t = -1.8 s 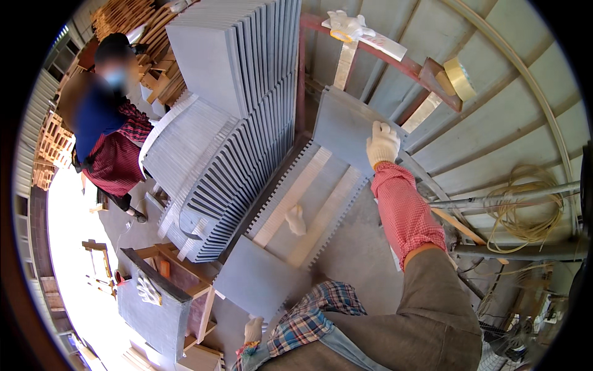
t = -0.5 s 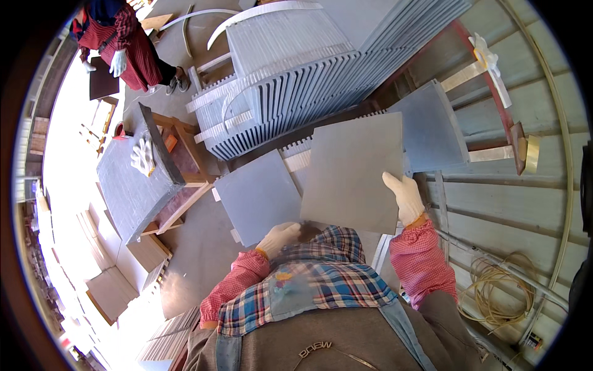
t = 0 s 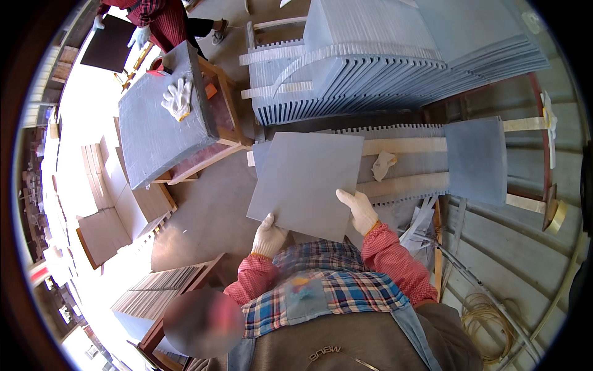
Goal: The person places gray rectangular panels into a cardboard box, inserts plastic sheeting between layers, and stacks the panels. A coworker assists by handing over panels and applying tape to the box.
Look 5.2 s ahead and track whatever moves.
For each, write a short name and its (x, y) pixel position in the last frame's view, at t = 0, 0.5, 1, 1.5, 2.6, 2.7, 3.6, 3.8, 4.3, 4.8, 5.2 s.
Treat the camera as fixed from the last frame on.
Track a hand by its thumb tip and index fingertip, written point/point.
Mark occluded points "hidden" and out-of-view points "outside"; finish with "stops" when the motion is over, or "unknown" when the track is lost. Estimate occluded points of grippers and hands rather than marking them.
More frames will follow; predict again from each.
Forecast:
gray square panel: (308, 184) (292, 186) (295, 184) (292, 181) stops
crumpled white wiping glove: (384, 165) (384, 165) (386, 163) (301, 142) (297, 147) (293, 151) (278, 225) (325, 222) (249, 206) (350, 167) (351, 170)
left hand: (271, 214)/(278, 204) (271, 222)/(278, 216) (277, 222)/(288, 227) (270, 220)/(290, 231) (263, 225)/(286, 223) (264, 224)/(285, 222) (252, 239)/(273, 234) (256, 242)/(274, 237) (255, 246)/(276, 242) (262, 237)/(281, 234) (269, 219)/(287, 224)
right hand: (339, 191)/(333, 190) (324, 198)/(327, 200) (375, 166)/(383, 155) (296, 153)/(295, 147) (293, 163)/(288, 158) (292, 160)/(288, 155) (283, 233)/(275, 230) (327, 228)/(321, 227) (258, 213)/(248, 211) (344, 173)/(342, 162) (338, 189)/(344, 174)

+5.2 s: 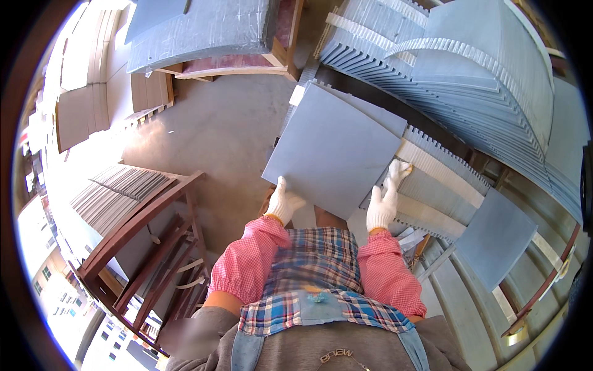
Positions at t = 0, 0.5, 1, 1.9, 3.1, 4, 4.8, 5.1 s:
gray square panel: (332, 150) (329, 159) (302, 168) (196, 86) (236, 11) hidden hidden hidden
left hand: (280, 175)/(294, 186) (291, 180)/(296, 182) (276, 194)/(286, 184) (174, 127)/(200, 125) (171, 87)/(176, 96) (83, 143)/(90, 140) (61, 165)/(67, 160) (59, 159)/(63, 154)
right hand: (377, 188)/(391, 176) (379, 187)/(368, 187) (374, 200)/(364, 196) (290, 107)/(287, 112) (274, 1)/outside (75, 81)/(78, 78) (74, 115)/(71, 112) (60, 119)/(63, 116)

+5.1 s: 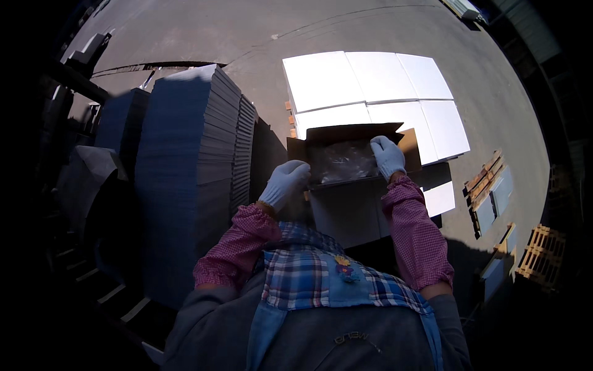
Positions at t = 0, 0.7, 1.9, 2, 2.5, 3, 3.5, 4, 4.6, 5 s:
clear plastic sheet: (347, 161) (338, 155) (389, 260) (391, 262) (392, 312) (387, 331) (389, 326) (390, 329) (401, 327) (403, 330)
left hand: (306, 165)/(310, 167) (305, 162)/(308, 164) (409, 244)/(408, 247) (412, 249)/(410, 250) (410, 313)/(411, 302) (412, 320)/(408, 316) (415, 316)/(411, 311) (421, 307)/(416, 304) (428, 306)/(425, 301) (428, 306)/(432, 301)
right hand: (373, 142)/(374, 142) (367, 140)/(366, 144) (421, 268)/(421, 252) (422, 277)/(421, 252) (408, 318)/(407, 312) (395, 343)/(394, 340) (402, 337)/(399, 344) (409, 345)/(409, 345) (419, 341)/(422, 342) (421, 344)/(426, 350)

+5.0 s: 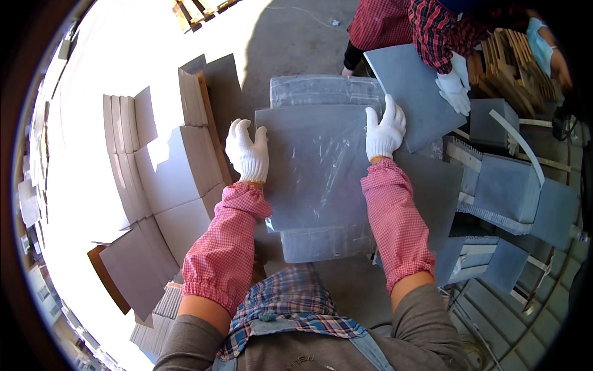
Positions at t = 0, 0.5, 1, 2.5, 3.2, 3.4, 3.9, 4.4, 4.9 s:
clear plastic sheet: hidden hidden hidden hidden (126, 268) (131, 262) (129, 261) (114, 295) (112, 292)
bunch of clear plastic sheets: (119, 284) (119, 284) (119, 284) (119, 284) (119, 284) (119, 284) (119, 284) (114, 296) (113, 298)
left hand: (261, 128)/(249, 123) (301, 176)/(292, 150) (300, 172)/(283, 144) (174, 280)/(162, 279) (136, 286)/(134, 282) (139, 282)/(141, 281) (137, 277)/(135, 274) (111, 302)/(114, 297) (107, 309)/(109, 303)
right hand: (372, 108)/(389, 95) (317, 148)/(327, 126) (367, 129)/(382, 113) (327, 240)/(326, 230) (279, 250)/(282, 241) (277, 254)/(280, 244) (203, 268)/(204, 258) (122, 299)/(121, 287) (108, 282)/(109, 276)

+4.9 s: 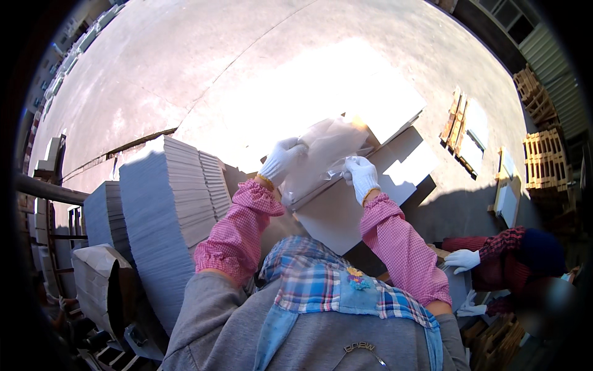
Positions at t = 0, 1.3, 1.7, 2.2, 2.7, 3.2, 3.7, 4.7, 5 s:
clear plastic sheet: (320, 156) (299, 151) (256, 156) (304, 142) (294, 172) (337, 185) (405, 221) (396, 351) (399, 354)
bunch of clear plastic sheets: (324, 162) (328, 163) (323, 164) (319, 163) (320, 166) (337, 151) stops
left hand: (307, 149)/(310, 150) (250, 107)/(255, 111) (205, 79)/(213, 80) (275, 60)/(289, 67) (244, 100)/(256, 106) (318, 114)/(329, 116) (426, 178)/(423, 182) (406, 347)/(396, 345) (408, 348)/(398, 346)
right hand: (346, 160)/(345, 157) (380, 157)/(379, 162) (366, 143)/(366, 146) (369, 122)/(366, 118) (311, 173)/(312, 168) (402, 189)/(370, 174) (422, 239)/(418, 237) (422, 365)/(413, 364) (424, 365)/(412, 365)

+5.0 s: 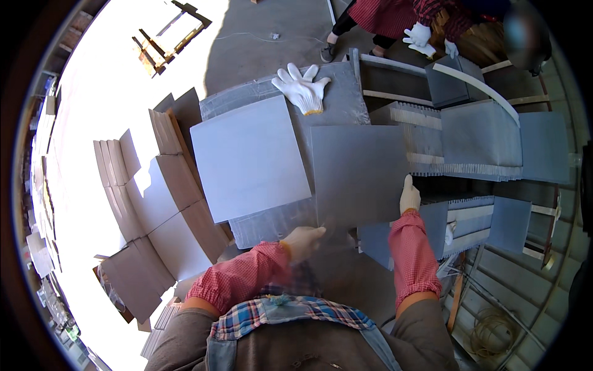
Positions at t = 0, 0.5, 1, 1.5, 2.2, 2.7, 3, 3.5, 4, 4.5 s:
gray square panel: (359, 174) (361, 179) (268, 165) (242, 159) (249, 156) stops
clear plastic sheet: (320, 258) (316, 268) (275, 253) (253, 241) (212, 255) (236, 241) (249, 195) (250, 168) (241, 159) (245, 161)
left hand: (325, 232)/(322, 237) (328, 239)/(325, 246) (243, 223)/(249, 233) (223, 215)/(228, 225) (191, 235)/(203, 239) (204, 216)/(213, 215) (205, 171)/(211, 169) (201, 144)/(203, 145) (224, 161)/(207, 146) (238, 175)/(221, 158)
right hand: (411, 174)/(403, 186) (420, 181)/(411, 193) (342, 150)/(341, 163) (306, 137)/(317, 149) (239, 229)/(246, 201) (265, 212)/(266, 193) (267, 154)/(268, 138) (254, 121)/(257, 110) (244, 115)/(240, 104) (225, 135)/(216, 118)

